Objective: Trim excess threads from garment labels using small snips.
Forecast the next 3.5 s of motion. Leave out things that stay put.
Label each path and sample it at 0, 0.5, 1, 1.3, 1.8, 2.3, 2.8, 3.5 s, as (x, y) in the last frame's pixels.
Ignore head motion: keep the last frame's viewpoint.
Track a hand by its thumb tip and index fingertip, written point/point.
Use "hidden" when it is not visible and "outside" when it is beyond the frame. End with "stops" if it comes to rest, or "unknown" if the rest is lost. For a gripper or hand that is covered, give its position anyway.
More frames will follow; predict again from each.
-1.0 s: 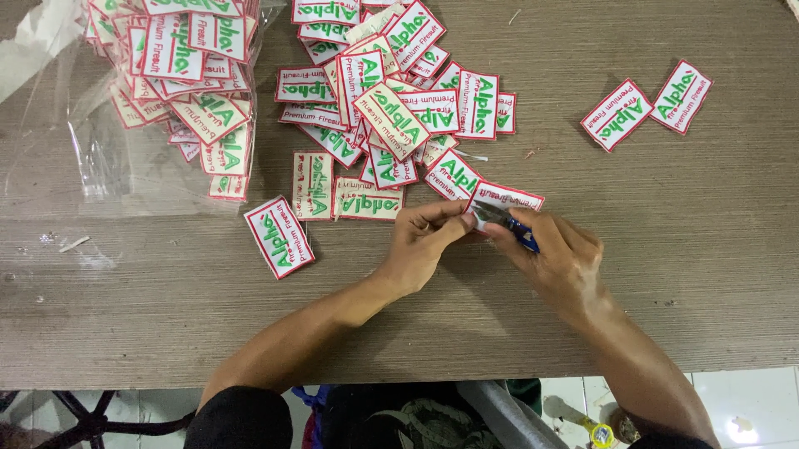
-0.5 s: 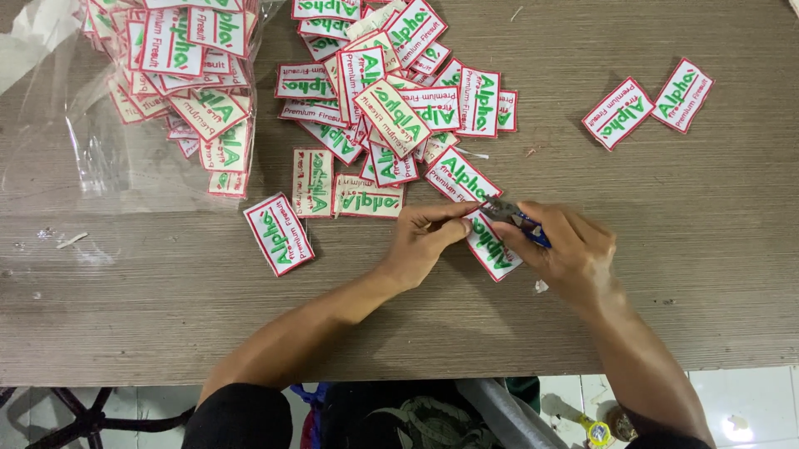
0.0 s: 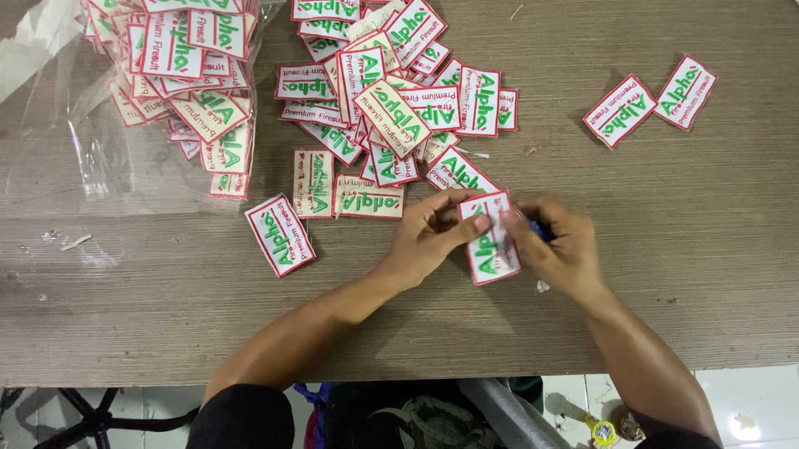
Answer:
blue-handled thread snips: (537, 227) (585, 190) (540, 206) (519, 217) (520, 219) (568, 197) (564, 210) (528, 212)
white red-bordered Alpha label: (489, 237) (532, 185) (484, 212) (474, 223) (493, 216) (510, 209) (502, 210) (493, 210)
left hand: (488, 223)/(486, 196) (443, 194)/(461, 224) (475, 210)/(468, 197) (473, 213)/(468, 208) (475, 218)/(469, 213) (479, 215)/(481, 203) (489, 211)/(485, 194) (486, 205)/(489, 191)
right hand: (509, 220)/(509, 217) (561, 184)/(557, 205) (524, 202)/(523, 205) (503, 216)/(535, 209) (510, 216)/(534, 214) (536, 188)/(541, 205) (539, 194)/(547, 201) (505, 211)/(531, 197)

